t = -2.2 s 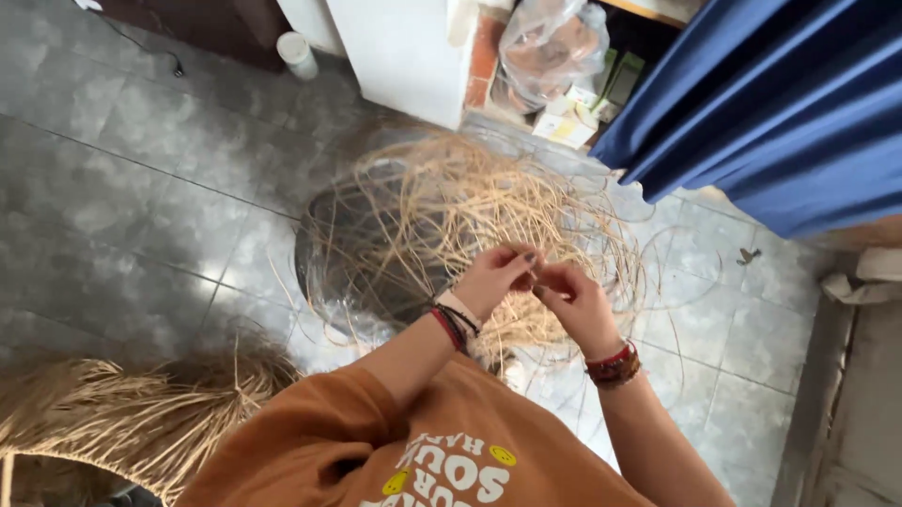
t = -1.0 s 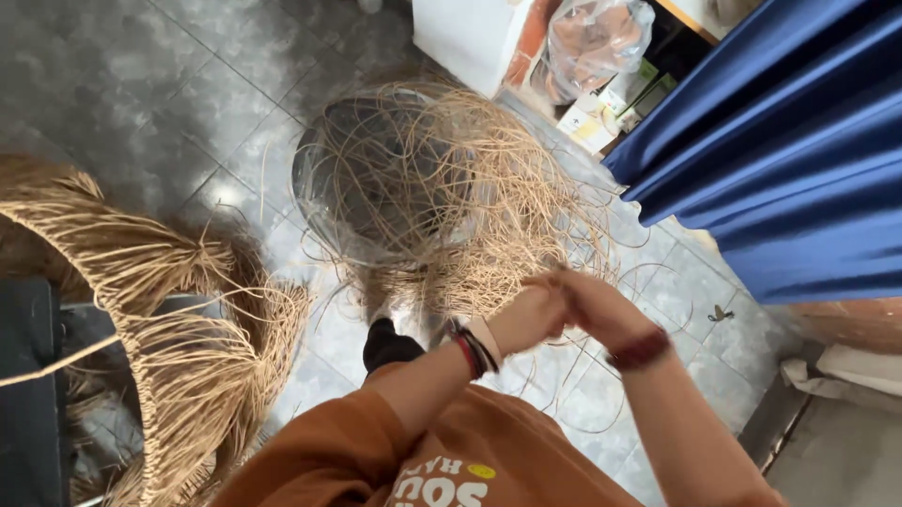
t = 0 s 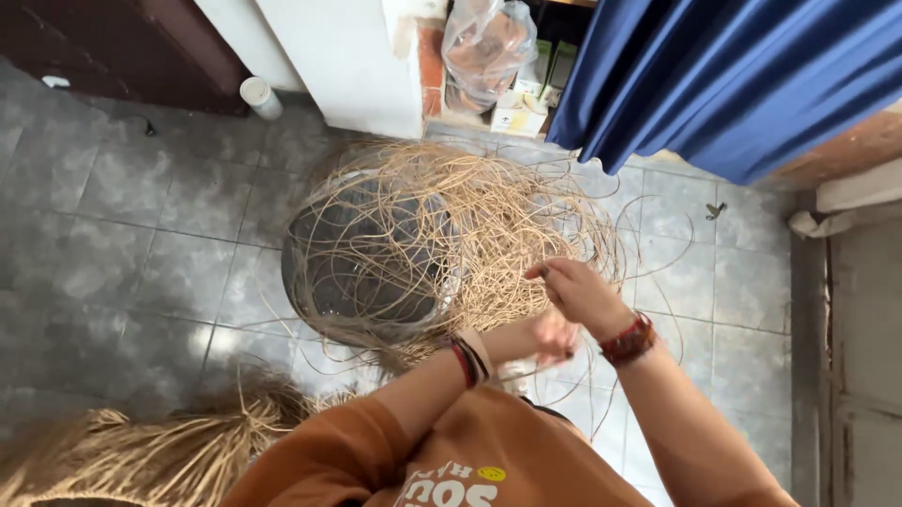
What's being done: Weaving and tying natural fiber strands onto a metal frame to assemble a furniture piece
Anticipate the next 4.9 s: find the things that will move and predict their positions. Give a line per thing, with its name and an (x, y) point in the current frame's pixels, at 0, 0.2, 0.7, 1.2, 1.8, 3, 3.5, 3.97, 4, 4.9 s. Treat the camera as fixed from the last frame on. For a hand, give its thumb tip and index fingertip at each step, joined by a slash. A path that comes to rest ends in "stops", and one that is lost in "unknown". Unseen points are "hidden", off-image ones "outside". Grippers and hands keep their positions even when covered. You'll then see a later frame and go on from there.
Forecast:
tan fiber strand: (558, 307) (547, 289) (534, 306) (507, 306) (449, 391) outside outside outside outside outside
left hand: (559, 337)/(569, 332) (495, 211)/(505, 201) (543, 362)/(542, 360) (416, 231)/(432, 247) (488, 454)/(456, 407) outside outside outside outside outside
right hand: (548, 273)/(534, 279) (585, 327)/(575, 331) (523, 272)/(503, 272) (558, 320)/(565, 320) (437, 365)/(440, 389) outside outside outside outside outside

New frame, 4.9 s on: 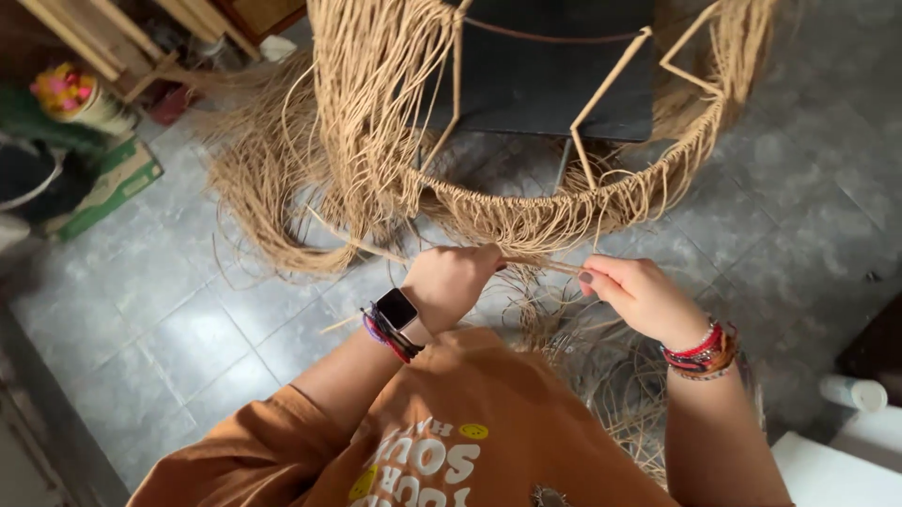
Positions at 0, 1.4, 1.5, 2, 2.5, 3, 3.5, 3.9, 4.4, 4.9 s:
tan fiber strand: (543, 263) (485, 169) (504, 157) (529, 126) (508, 118) (532, 119) (524, 115) (534, 110) (486, 35) (544, 56)
left hand: (494, 258)/(481, 267) (475, 200)/(474, 127) (488, 189)/(487, 149) (476, 152)/(469, 141) (462, 158)/(449, 138) (501, 138)/(506, 125) (495, 117)/(501, 115) (506, 87)/(502, 73) (513, 78)/(516, 20) (541, 124)/(539, 118)
right hand: (590, 274)/(575, 276) (520, 172)/(513, 180) (522, 157)/(507, 156) (561, 117)/(544, 121) (558, 107)/(552, 117) (571, 112)/(545, 112) (561, 113)/(550, 122) (575, 103)/(559, 108) (543, 26)/(544, 26) (549, 89)/(534, 86)

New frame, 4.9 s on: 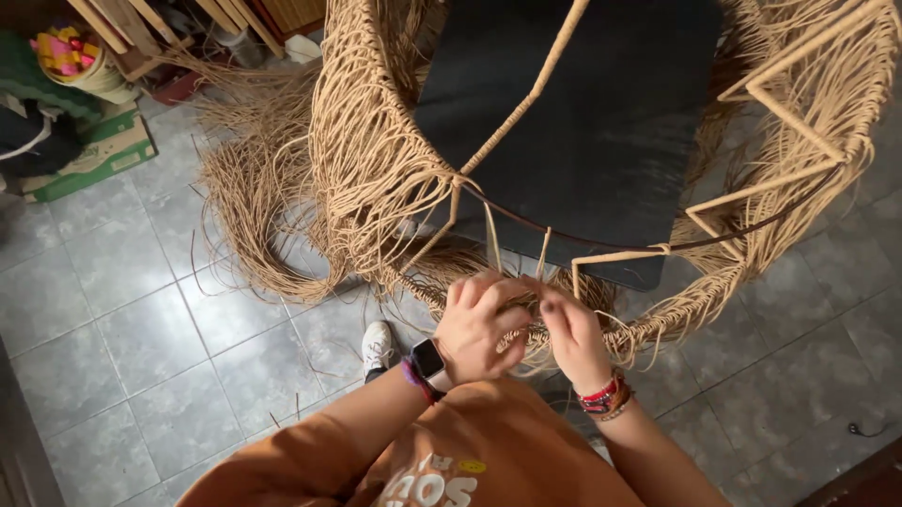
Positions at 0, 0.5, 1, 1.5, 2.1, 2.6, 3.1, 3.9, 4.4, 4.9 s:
tan fiber strand: (544, 253) (557, 260) (525, 248) (515, 247) (503, 247) (510, 245) (496, 242) (486, 231) (478, 231) (474, 230)
left hand: (523, 326)/(523, 318) (557, 245)/(550, 236) (504, 306)/(504, 311) (521, 300)/(529, 314) (515, 338)/(526, 346) (521, 310)/(531, 335) (496, 326)/(496, 330) (473, 312)/(473, 317) (474, 291)/(480, 288) (439, 295)/(430, 271)
right hand: (539, 301)/(526, 283) (562, 277)/(559, 271) (532, 274)/(529, 272) (525, 272)/(517, 265) (516, 277)/(503, 253) (521, 274)/(504, 256) (514, 266)/(495, 244) (492, 269)/(479, 238) (479, 265)/(472, 234) (465, 256)/(457, 244)

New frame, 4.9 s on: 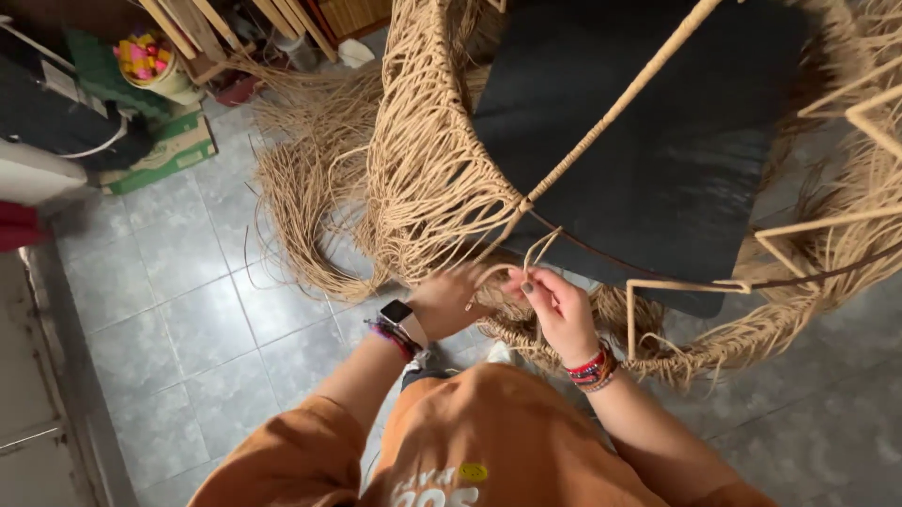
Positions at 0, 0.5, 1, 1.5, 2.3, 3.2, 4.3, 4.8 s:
tan fiber strand: (533, 253) (545, 256) (550, 255) (551, 255) (540, 256) (447, 244) hidden hidden
left hand: (493, 315)/(483, 290) (523, 267)/(533, 240) (515, 143)/(513, 182) (507, 107)/(514, 147) (492, 258)/(508, 288) (380, 258)/(381, 290) outside outside
right hand: (524, 281)/(515, 268) (547, 282)/(531, 279) (555, 288)/(538, 284) (551, 301)/(532, 303) (562, 262)/(566, 250) (545, 298)/(564, 263) outside outside

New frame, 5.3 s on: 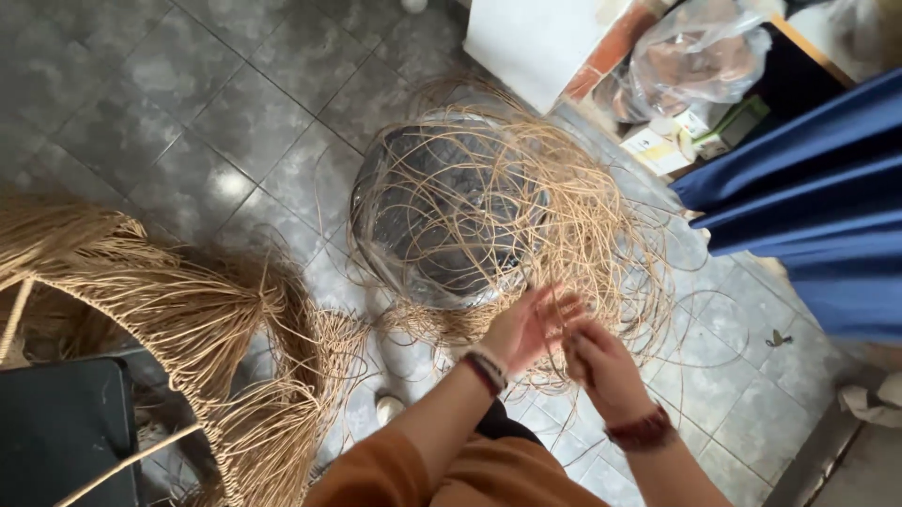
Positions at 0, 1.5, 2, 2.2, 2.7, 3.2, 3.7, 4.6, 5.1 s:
tan fiber strand: (561, 327) (569, 423) (614, 386) (607, 399) (569, 398) (592, 412) (594, 371) (596, 402) (580, 408)
left hand: (536, 286)/(561, 292) (574, 322)/(601, 327) (567, 363)/(594, 376) (553, 328)/(575, 325) (552, 323)/(580, 324) (573, 354)/(587, 354) (553, 414)/(578, 415) (536, 400)/(559, 398) (553, 390)/(570, 386)
right hand: (570, 341)/(558, 339) (578, 483)/(571, 488) (646, 395)/(620, 381) (621, 443)/(611, 411) (585, 459)/(578, 457) (597, 434)/(580, 442) (620, 311)/(615, 313) (611, 373)/(598, 338) (587, 416)/(594, 431)

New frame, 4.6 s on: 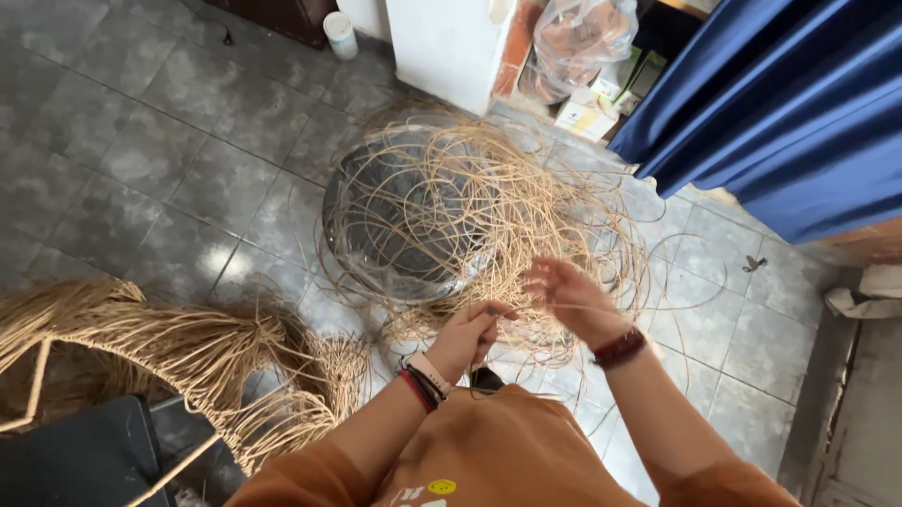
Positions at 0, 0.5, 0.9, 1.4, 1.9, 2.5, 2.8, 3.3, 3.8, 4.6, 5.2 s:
tan fiber strand: (543, 307) (529, 315) (495, 288) (479, 307) (538, 325) (560, 312) (564, 307) (562, 313) (570, 312) (607, 327) (607, 321)
left hand: (492, 318)/(510, 311) (501, 303)/(520, 302) (488, 281)/(504, 286) (459, 250)/(477, 243) (527, 369)/(531, 371) (533, 261)/(552, 274) (570, 346)/(564, 371) (544, 279)/(570, 281) (520, 256)/(541, 265) (497, 316)/(506, 316) (482, 325)/(476, 323)
right hand: (548, 280)/(535, 258) (538, 321)/(546, 331) (493, 336)/(480, 312) (488, 337)/(481, 335) (533, 266)/(517, 262) (590, 330)/(564, 325) (571, 297)/(547, 299) (569, 337)/(545, 343) (615, 352)/(593, 349) (715, 364)/(707, 383) (731, 363)/(715, 373)

